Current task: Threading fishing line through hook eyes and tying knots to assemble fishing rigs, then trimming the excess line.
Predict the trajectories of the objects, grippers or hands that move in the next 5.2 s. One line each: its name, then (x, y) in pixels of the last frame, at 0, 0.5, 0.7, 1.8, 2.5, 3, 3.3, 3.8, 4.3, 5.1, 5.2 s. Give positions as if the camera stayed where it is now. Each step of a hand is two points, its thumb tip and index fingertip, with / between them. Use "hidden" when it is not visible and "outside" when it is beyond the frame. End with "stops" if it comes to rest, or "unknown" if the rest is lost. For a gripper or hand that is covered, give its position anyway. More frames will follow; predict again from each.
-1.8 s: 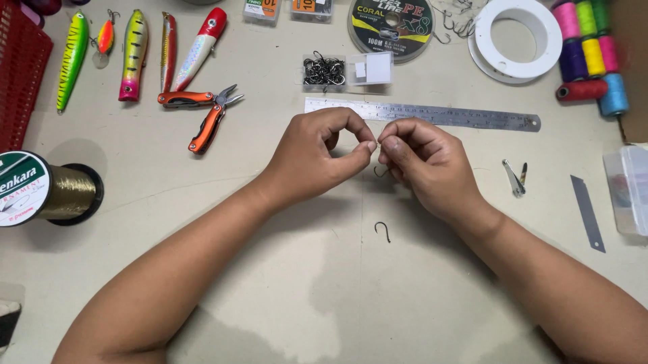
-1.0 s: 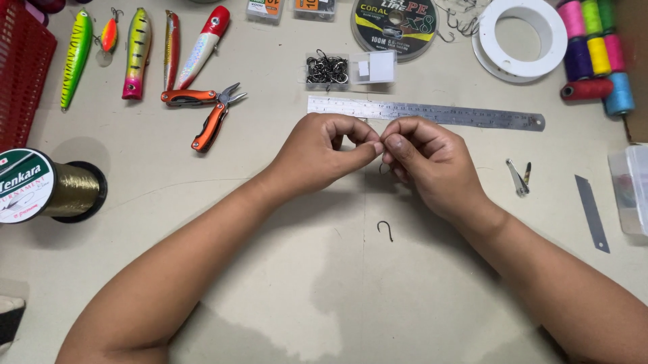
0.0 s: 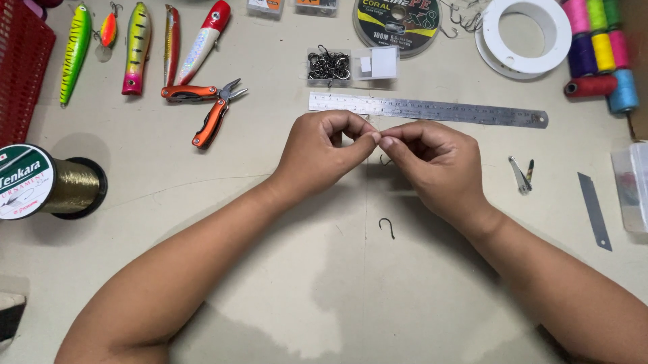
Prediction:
small black fishing hooks on a rig: (385, 159) (387, 155) (381, 155) (379, 151) (378, 155) (377, 157) (366, 163) (383, 149) (387, 150) stops
thin clear fishing line: (380, 135) (386, 141) (385, 140) (381, 134) (384, 135) (380, 137) (377, 128) (385, 131) (388, 131) (393, 131) (393, 129)
right hand: (386, 139)/(383, 138) (395, 139)/(391, 140) (393, 139)/(393, 135) (388, 134)/(386, 131) (391, 130)/(390, 134) (395, 136)/(392, 137) (397, 125)/(397, 117) (402, 126)/(399, 118) (404, 123)/(397, 117) stops

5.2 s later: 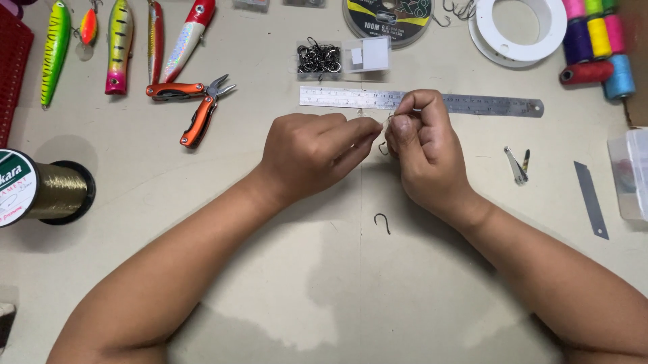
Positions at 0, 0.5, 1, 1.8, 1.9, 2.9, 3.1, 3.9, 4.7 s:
small black fishing hooks on a rig: (385, 146) (391, 144) (392, 135) (395, 132) (395, 132) hidden hidden (381, 148) hidden
thin clear fishing line: (386, 122) (390, 126) (389, 119) (385, 111) (383, 110) (368, 116) (377, 126) (375, 132) (371, 125)
left hand: (369, 129)/(376, 125) (368, 134)/(378, 131) (360, 129)/(370, 126) (348, 119)/(359, 116) (347, 117)/(355, 113) (340, 112)/(348, 107) (369, 129)/(373, 95) (363, 134)/(369, 127) (351, 127)/(356, 120)
right hand: (401, 117)/(392, 114) (408, 120)/(402, 116) (414, 116)/(407, 113) (418, 111)/(412, 107) (419, 111)/(412, 108) (397, 118)/(391, 117) (388, 124)/(387, 127) (387, 130)/(382, 134) (385, 124)/(383, 127)

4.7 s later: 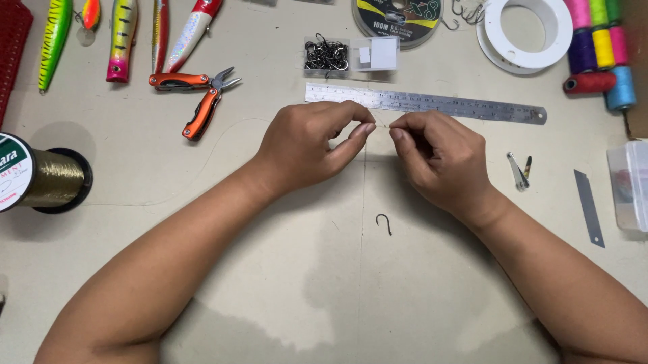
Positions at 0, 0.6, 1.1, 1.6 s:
thin clear fishing line: (383, 125) (375, 126) (368, 123) (367, 126)
left hand: (362, 127)/(368, 120) (359, 109)/(328, 136) (340, 119)/(319, 138) (347, 101)/(301, 125)
right hand: (396, 125)/(394, 128) (399, 126)/(387, 126) (403, 126)/(393, 124) (413, 131)/(395, 133)

